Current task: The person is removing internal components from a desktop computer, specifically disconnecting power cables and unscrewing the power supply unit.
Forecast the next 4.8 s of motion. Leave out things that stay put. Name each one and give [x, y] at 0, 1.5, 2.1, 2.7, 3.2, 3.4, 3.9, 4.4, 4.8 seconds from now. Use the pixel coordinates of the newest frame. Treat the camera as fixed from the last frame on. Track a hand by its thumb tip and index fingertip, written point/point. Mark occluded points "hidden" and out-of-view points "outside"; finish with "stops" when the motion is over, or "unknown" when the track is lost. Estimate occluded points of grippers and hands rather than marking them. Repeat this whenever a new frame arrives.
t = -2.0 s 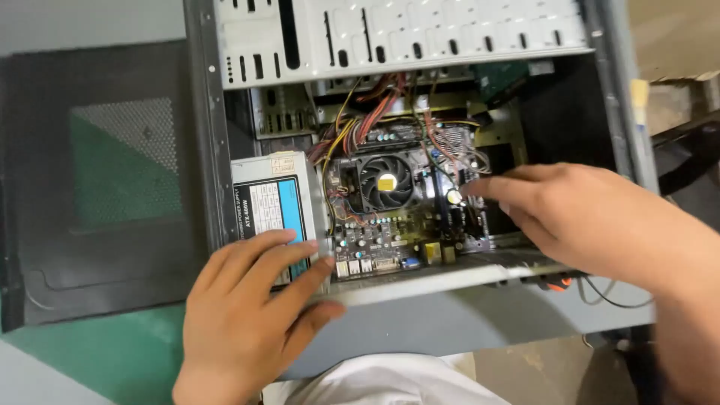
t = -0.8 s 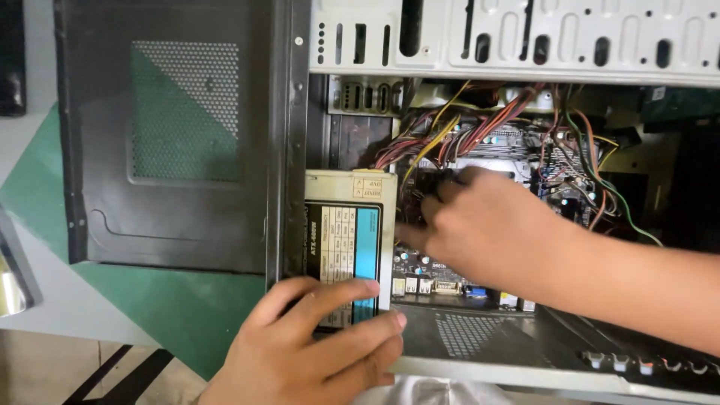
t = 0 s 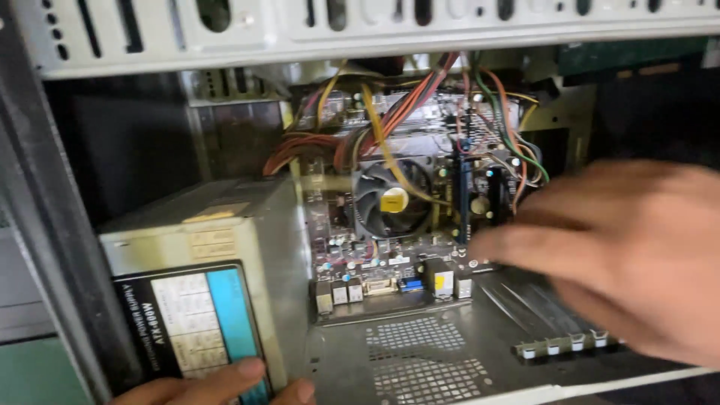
multicolored power supply cable bundle: [366, 135] [360, 102] [342, 144] [458, 57] [323, 102] [351, 110] [412, 86] [403, 52] [417, 57]
left hand: outside/[308, 375] [290, 374]/[303, 358] outside outside outside [345, 368]/[316, 329] [363, 103]/[342, 81] [369, 29]/[355, 30] [378, 68]/[376, 59]
right hand: [540, 260]/[471, 238] [635, 243]/[645, 234] [412, 175]/[369, 78] [319, 181]/[296, 116] [315, 175]/[355, 128] [439, 163]/[361, 82] [580, 119]/[510, 79] [548, 122]/[517, 83] [549, 128]/[518, 88]

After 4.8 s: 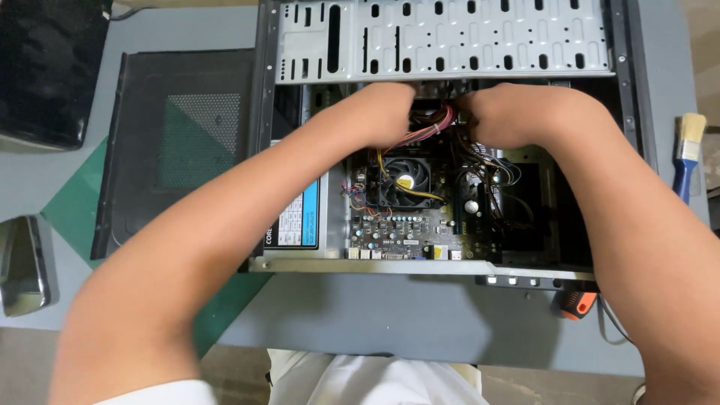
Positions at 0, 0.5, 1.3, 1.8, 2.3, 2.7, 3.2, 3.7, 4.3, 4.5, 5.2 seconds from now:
multicolored power supply cable bundle: [428, 126] [431, 161] [324, 75] [307, 53] [310, 52] [389, 72] [332, 54] [362, 82] [381, 70] [400, 66] [377, 74]
left hand: [400, 123]/[401, 122] [397, 179]/[396, 158] [338, 112]/[342, 86] [310, 50]/[323, 55] [317, 74]/[309, 39] [334, 87]/[446, 91] [343, 62]/[323, 78] [397, 119]/[346, 117] [400, 112]/[369, 131] [382, 128]/[411, 102] [489, 106]/[441, 140]
right hand: [473, 132]/[469, 126] [470, 135]/[459, 105] [524, 136]/[519, 154] [471, 157]/[411, 152] [524, 130]/[503, 115] [493, 120]/[484, 127] [540, 116]/[545, 140] [528, 64]/[513, 95] [522, 95]/[523, 59] [534, 103]/[529, 60] [513, 75]/[516, 81]

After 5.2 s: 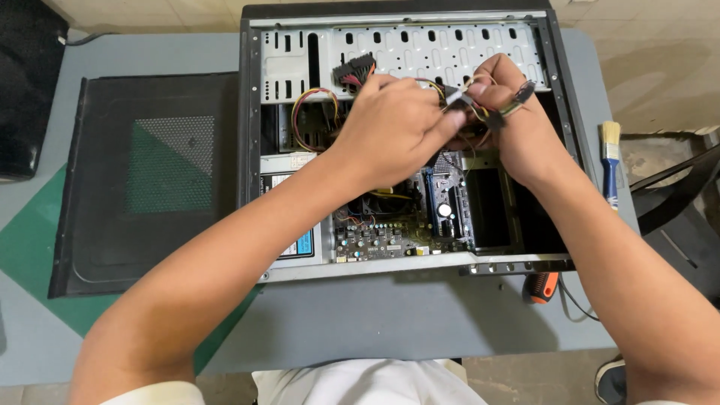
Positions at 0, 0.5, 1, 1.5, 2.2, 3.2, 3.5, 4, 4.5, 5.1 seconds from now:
multicolored power supply cable bundle: [360, 90] [354, 86] [350, 87] [347, 81] [352, 80] [368, 103] [371, 106] [381, 114] [368, 106] [311, 95]
left hand: [461, 114]/[419, 146] [467, 96]/[437, 137] [464, 95]/[428, 127] [434, 81]/[419, 89] [453, 105]/[458, 116] [358, 174]/[316, 149] [322, 163]/[319, 157] [340, 156]/[359, 152] [365, 161]/[369, 141] [329, 123]/[335, 100]
right hand: [476, 89]/[479, 94] [485, 71]/[485, 84] [475, 93]/[475, 120] [501, 71]/[494, 63] [514, 83]/[508, 102] [451, 151]/[437, 111] [520, 99]/[493, 109] [528, 121]/[509, 122] [455, 194]/[433, 196] [468, 158]/[459, 157]

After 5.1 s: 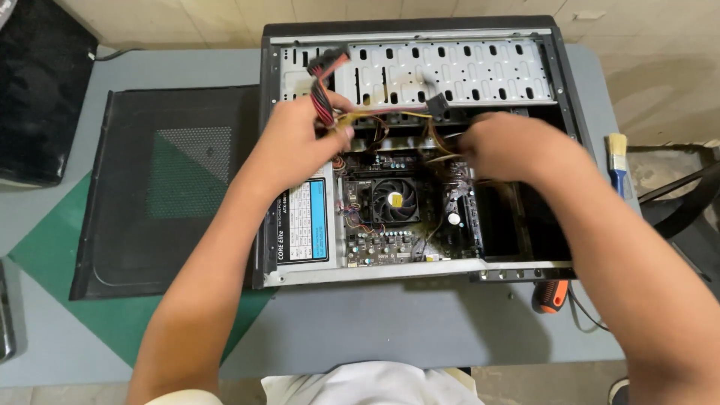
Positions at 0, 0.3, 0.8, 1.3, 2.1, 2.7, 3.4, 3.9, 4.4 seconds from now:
multicolored power supply cable bundle: [328, 107] [317, 107] [335, 111] [351, 110] [322, 96] [333, 103] [344, 104] [349, 111] [344, 116]
left hand: [346, 133]/[352, 111] [337, 128]/[335, 113] [356, 135]/[341, 139] [377, 153]/[380, 124] [341, 113]/[348, 115] [342, 125]/[346, 114] [333, 128]/[337, 125] [351, 140]/[360, 117] [344, 132]/[327, 146]
right hand: [477, 167]/[469, 166] [471, 188]/[473, 192] [410, 169]/[408, 139] [407, 98]/[410, 97] [392, 169]/[394, 160] [463, 161]/[469, 153] [369, 161]/[381, 143] [385, 139]/[383, 138] [407, 138]/[410, 137]

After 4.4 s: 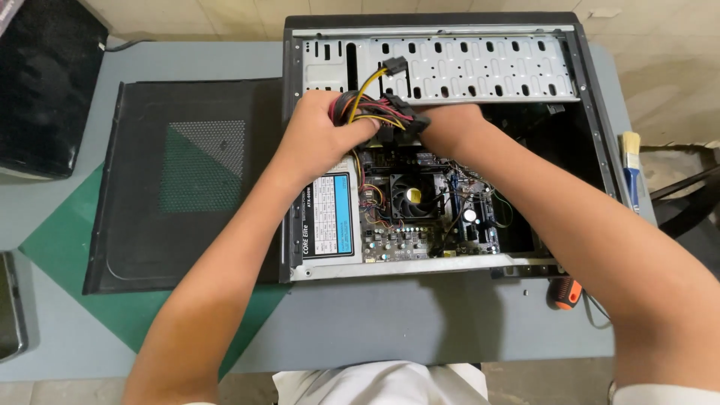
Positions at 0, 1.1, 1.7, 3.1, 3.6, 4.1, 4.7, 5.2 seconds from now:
multicolored power supply cable bundle: [366, 110] [348, 72] [343, 59] [330, 82] hidden hidden [358, 93] [358, 93]
orange screwdriver with ribbed black grip: [565, 292] [565, 292] [565, 292] [565, 292] [565, 292] [565, 292] [602, 282] [617, 262]
left hand: [373, 125]/[356, 139] [357, 92]/[370, 89] [319, 46]/[308, 22] [312, 9]/[292, 9] unknown
right hand: [425, 134]/[427, 133] [462, 68]/[472, 120] [380, 43]/[368, 16] [388, 24]/[390, 30] [594, 144]/[571, 103] [616, 283]/[619, 282] [587, 283]/[605, 260] [615, 254]/[615, 233]

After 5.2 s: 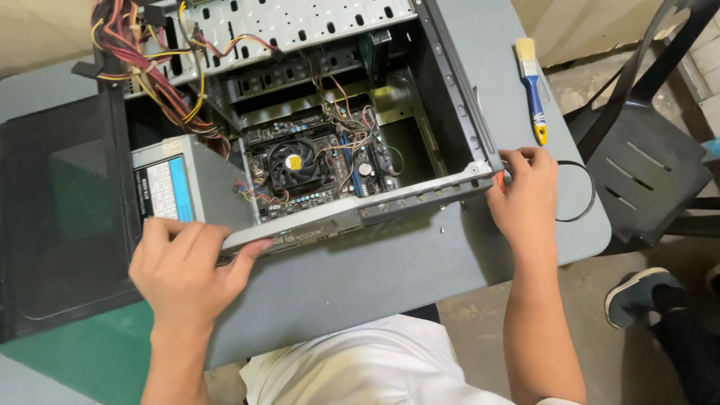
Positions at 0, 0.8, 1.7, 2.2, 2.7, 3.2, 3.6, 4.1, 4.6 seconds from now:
long orange and black screwdriver: hidden hidden hidden hidden hidden hidden hidden [547, 29] [242, 367]
orange screwdriver with ribbed black grip: [498, 182] [512, 226] [512, 226] [512, 226] [512, 204] [504, 209] [498, 213] [491, 217] [491, 217]
left hand: [268, 239]/[223, 246] [271, 239]/[223, 245] [265, 244]/[223, 242] [264, 243]/[226, 236] [263, 244]/[225, 237] [266, 242]/[225, 237] [260, 246]/[224, 237] [178, 310]/[179, 293] [221, 402]/[219, 352]
right hand: [501, 175]/[500, 154] [502, 173]/[496, 173] [480, 176]/[468, 150] [480, 150]/[462, 126] [508, 212]/[523, 204] [479, 188]/[482, 183] [487, 175]/[488, 180] [593, 135]/[586, 110] [314, 342]/[342, 322]

